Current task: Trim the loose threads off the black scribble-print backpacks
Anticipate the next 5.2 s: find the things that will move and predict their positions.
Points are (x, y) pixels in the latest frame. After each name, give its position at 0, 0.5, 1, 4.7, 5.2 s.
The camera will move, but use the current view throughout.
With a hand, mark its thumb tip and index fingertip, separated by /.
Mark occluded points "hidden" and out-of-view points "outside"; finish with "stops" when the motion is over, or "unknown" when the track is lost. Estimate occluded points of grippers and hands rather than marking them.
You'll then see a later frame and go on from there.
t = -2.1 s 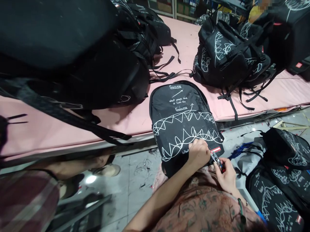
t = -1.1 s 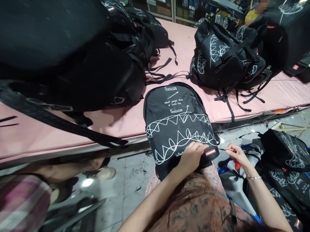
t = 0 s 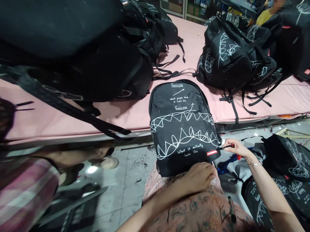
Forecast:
black scribble-print backpack: (184, 127) (183, 127) (183, 127) (187, 151) (184, 154)
black and red thread snips: (227, 146) (223, 146) (219, 149) (175, 182) (188, 184)
left hand: (213, 176)/(213, 179) (213, 176)/(213, 180) (212, 177)/(214, 179) (117, 198)/(123, 175) outside
right hand: (225, 150)/(225, 149) (218, 151)/(219, 149) (216, 152)/(217, 151) (183, 181)/(169, 179) unknown

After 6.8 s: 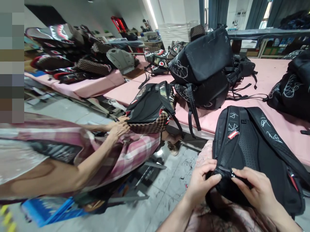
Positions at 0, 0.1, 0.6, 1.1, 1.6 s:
black scribble-print backpack: (252, 158) (252, 158) (244, 153) (235, 146) (254, 155)
black and red thread snips: (235, 175) (241, 175) (243, 161) (239, 159) (240, 160)
left hand: (221, 176)/(223, 173) (221, 177)/(222, 174) (228, 187)/(229, 177) (232, 186)/(224, 169) (214, 163)/(217, 162)
right hand: (236, 180)/(232, 176) (236, 179)/(234, 174) (239, 167)/(237, 166) (226, 163)/(233, 161) (237, 162)/(238, 157)

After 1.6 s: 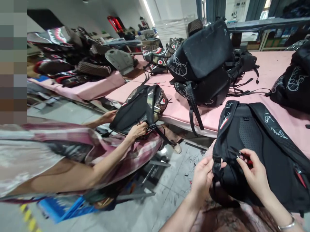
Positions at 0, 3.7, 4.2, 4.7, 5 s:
black scribble-print backpack: (257, 151) hidden hidden (268, 150) (264, 151)
black and red thread snips: (243, 157) hidden hidden (247, 165) (247, 164)

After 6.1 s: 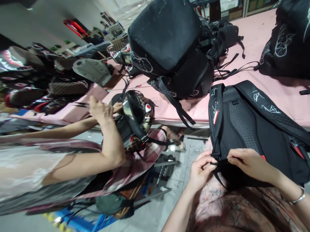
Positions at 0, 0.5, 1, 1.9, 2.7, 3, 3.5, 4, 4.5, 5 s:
black and red thread snips: (227, 160) (225, 161) (226, 165) (213, 169) (214, 179) (223, 167) (221, 167) (222, 167) (225, 167) (228, 165)
left hand: (216, 165)/(217, 164) (216, 166)/(217, 164) (219, 167)/(220, 164) (204, 164)/(204, 162) (206, 162)/(208, 162) (207, 161)/(210, 161) (208, 171)/(209, 164) (207, 164)/(208, 172) (213, 168)/(210, 171) (213, 167)/(211, 170)
right hand: (230, 157)/(233, 166) (228, 156)/(235, 164) (224, 164)/(218, 163) (206, 174)/(206, 164) (220, 173)/(213, 170) (213, 170)/(213, 171) (211, 172)/(214, 172) (214, 171)/(214, 170) (215, 172)/(217, 171) (217, 171)/(219, 170)

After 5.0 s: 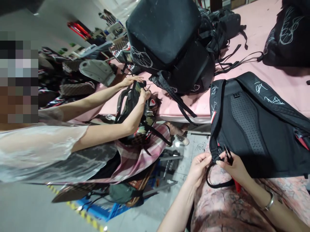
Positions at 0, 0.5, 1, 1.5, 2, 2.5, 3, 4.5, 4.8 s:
black and red thread snips: (229, 156) (222, 164) (225, 147) (209, 159) (236, 159) (229, 160) (230, 159) (234, 155) (232, 155)
left hand: (213, 158)/(212, 161) (205, 157)/(208, 155) (215, 171)/(217, 161) (79, 225)/(67, 201) (214, 157)/(220, 159) (219, 161)/(219, 169) (216, 158)/(216, 167) (221, 159)/(225, 154) (223, 160)/(227, 158)
right hand: (218, 162)/(220, 161) (212, 165)/(215, 163) (215, 148)/(217, 151) (210, 161)/(211, 162) (234, 162)/(231, 156) (230, 160)/(225, 159) (232, 159)/(227, 157) (239, 155)/(232, 152) (239, 156)/(233, 154)

